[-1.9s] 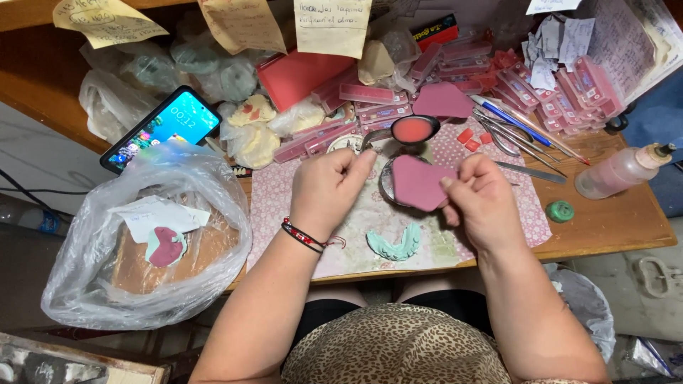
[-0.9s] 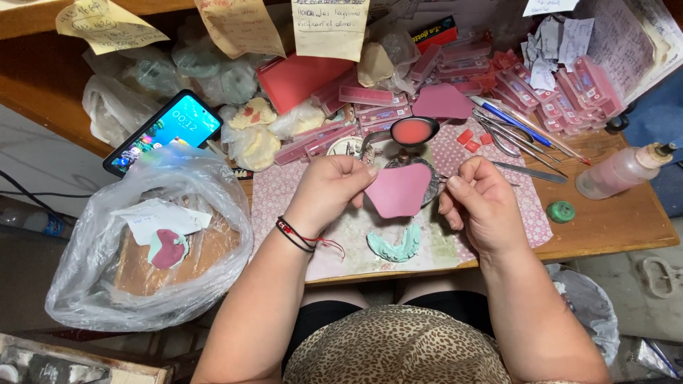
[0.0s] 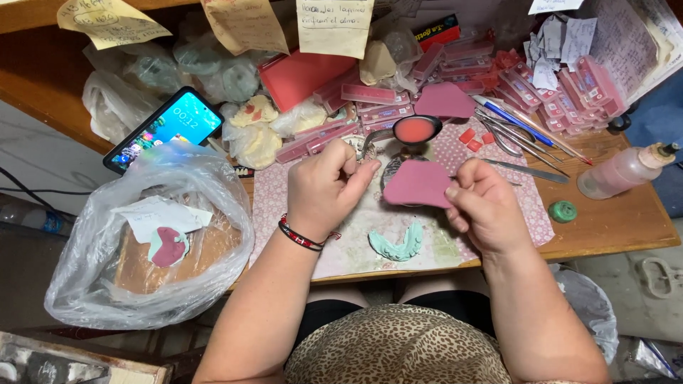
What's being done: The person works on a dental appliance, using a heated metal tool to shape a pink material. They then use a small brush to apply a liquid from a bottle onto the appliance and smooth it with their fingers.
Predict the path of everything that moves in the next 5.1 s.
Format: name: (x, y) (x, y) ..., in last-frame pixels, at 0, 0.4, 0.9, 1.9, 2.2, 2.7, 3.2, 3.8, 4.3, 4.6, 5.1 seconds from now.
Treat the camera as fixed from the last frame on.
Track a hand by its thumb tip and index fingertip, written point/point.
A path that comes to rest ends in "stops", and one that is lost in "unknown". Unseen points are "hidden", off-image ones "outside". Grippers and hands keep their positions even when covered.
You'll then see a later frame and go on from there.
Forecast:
pink wax sheet: (417, 183) (415, 178) (401, 172) (418, 185) (423, 181) (432, 170) (423, 175) (401, 191) (406, 188) (420, 180) (441, 169)
left hand: (376, 165)/(349, 173) (374, 162)/(349, 171) (376, 173)/(378, 189) (386, 182)/(396, 169) (387, 186)/(401, 170) (371, 162)/(360, 164) (376, 163)/(360, 183) (375, 182)/(377, 193) (380, 181)/(379, 192) (393, 180)/(390, 176) (390, 181)/(368, 183)
right hand: (450, 189)/(466, 184) (445, 188)/(463, 184) (444, 183)/(461, 181) (462, 184)/(457, 176) (450, 186)/(465, 174) (454, 181)/(476, 174) (448, 184)/(468, 180) (446, 183)/(463, 180) (451, 181)/(467, 180) (463, 178)/(466, 181) (463, 175)/(483, 175)

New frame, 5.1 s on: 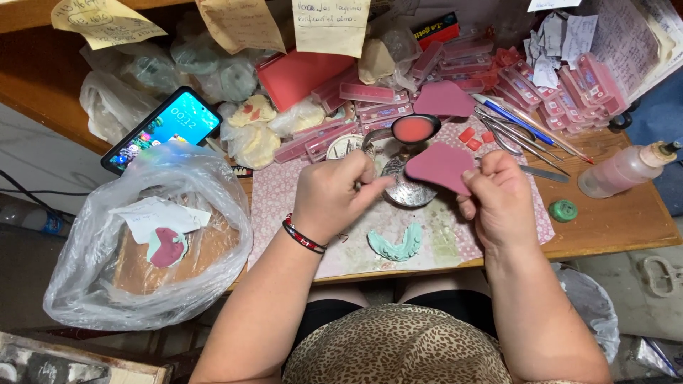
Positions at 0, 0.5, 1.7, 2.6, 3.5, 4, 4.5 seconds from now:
pink wax sheet: (441, 167) (416, 180) (397, 176) (439, 170) (416, 186) (398, 189) (389, 189)
left hand: (389, 179)/(367, 182) (378, 166)/(349, 178) (375, 174)/(377, 181) (379, 168)/(380, 158) (381, 169)/(370, 184) (377, 172)/(379, 184) (377, 173)/(375, 185)
right hand: (463, 173)/(484, 173) (443, 185)/(463, 182) (457, 172)/(471, 175) (464, 171)/(481, 165) (446, 182)/(465, 176) (441, 187)/(457, 179) (453, 182)/(466, 174)

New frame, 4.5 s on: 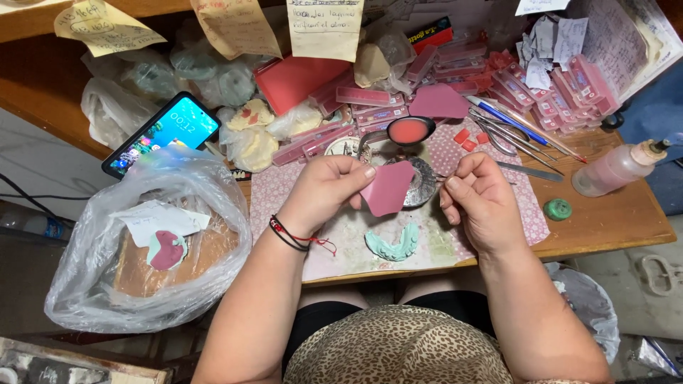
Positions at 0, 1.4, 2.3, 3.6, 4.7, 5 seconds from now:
pink wax sheet: (387, 188) (407, 165) (432, 179) (417, 176) (396, 175) (410, 171)
left hand: (375, 172)/(373, 184) (383, 172)/(376, 179) (401, 193)/(395, 194) (382, 183)/(383, 183) (371, 165)/(371, 141) (379, 181)/(392, 169)
right hand: (450, 180)/(462, 172) (445, 175)/(444, 174) (476, 187)/(472, 184) (456, 188)/(453, 187) (428, 176)/(444, 154) (432, 175)/(434, 168)

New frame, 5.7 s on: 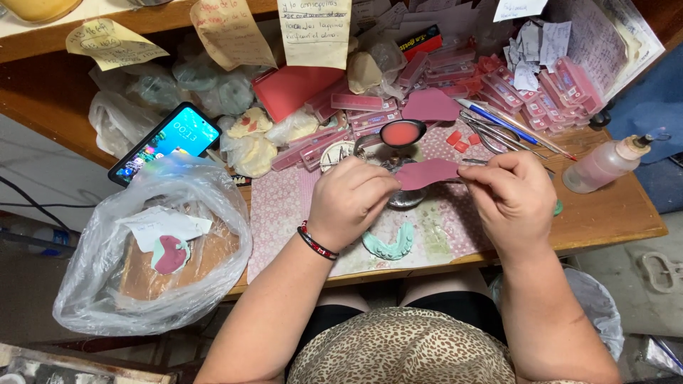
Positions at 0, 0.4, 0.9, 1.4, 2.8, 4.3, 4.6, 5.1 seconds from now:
pink wax sheet: (426, 173) (403, 167) (392, 172) (394, 191) (415, 174) (395, 244) stops
left hand: (396, 184)/(396, 185) (379, 171)/(369, 178) (367, 169)/(373, 169) (367, 177)/(363, 167) (385, 180)/(380, 182) (366, 235)/(364, 235) (367, 235)/(364, 235) (373, 231)/(359, 225)
right hand: (470, 172)/(464, 171) (440, 176)/(436, 179) (429, 183)/(431, 175) (422, 173)/(447, 166) (454, 168)/(452, 167) (415, 221)/(416, 212) stops

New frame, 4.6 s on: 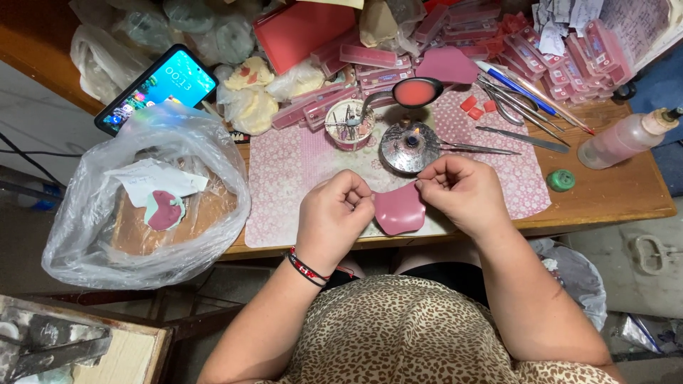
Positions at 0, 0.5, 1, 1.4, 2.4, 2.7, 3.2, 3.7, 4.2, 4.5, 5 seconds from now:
pink wax sheet: (398, 209) (399, 211) (399, 214) (398, 218) (379, 215) (378, 210) (377, 210) (373, 198) stops
flat metal scalpel: hidden hidden hidden hidden (504, 134) (501, 130) (509, 156) (470, 196) (414, 223) (413, 221) (411, 217)
left hand: (369, 200)/(367, 200) (376, 196)/(361, 190) (384, 205)/(371, 207) (382, 207)/(373, 206) (387, 188)/(386, 191) (383, 187)/(371, 177) (387, 236)/(383, 225) (369, 227)/(368, 223) (351, 209)/(352, 186) (360, 199)/(360, 180) (360, 198)/(362, 182)
right hand: (421, 186)/(421, 177) (416, 186)/(422, 175) (412, 198)/(421, 185) (413, 205)/(416, 197) (534, 151)/(535, 147) (529, 148)/(529, 143) (513, 169)/(502, 143) (448, 216)/(448, 196) (398, 228)/(399, 229) stops

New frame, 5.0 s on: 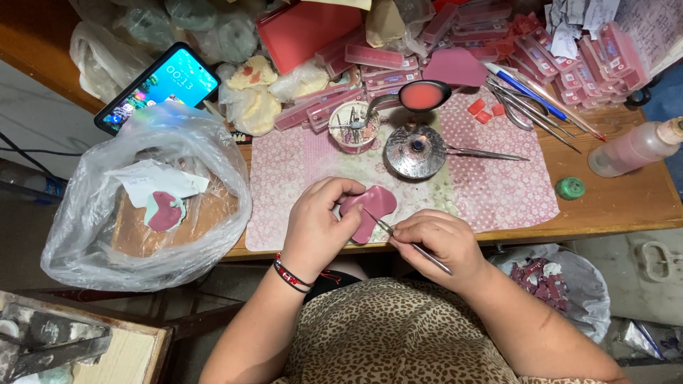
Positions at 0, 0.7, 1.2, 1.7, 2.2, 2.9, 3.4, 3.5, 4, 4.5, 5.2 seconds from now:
pink wax sheet: (369, 210) (369, 209) (367, 211) (366, 211) (366, 210) (367, 213) (372, 219) (372, 219) (368, 223) (393, 243) (390, 243)
flat metal scalpel: (409, 241) (410, 241) (416, 248) (428, 250) (405, 242) (434, 262) (585, 179) (570, 152) (540, 167) stops
left hand: (359, 206)/(361, 190) (363, 203)/(364, 187) (359, 205)/(362, 187) (360, 203)/(361, 188) (358, 203)/(360, 190) (357, 205)/(360, 188) (364, 211)/(370, 195) (366, 211)/(372, 197) (363, 214)/(369, 201) (387, 233)/(390, 204) (381, 234)/(376, 198)
right hand: (393, 238)/(395, 239) (393, 237)/(397, 239) (398, 242)/(405, 248) (407, 244)/(411, 246) (392, 236)/(394, 238) (416, 244)/(419, 244) (596, 199)/(552, 133) (553, 154)/(544, 129) (506, 162)/(497, 156) (403, 220)/(411, 220) (393, 216)/(394, 200)

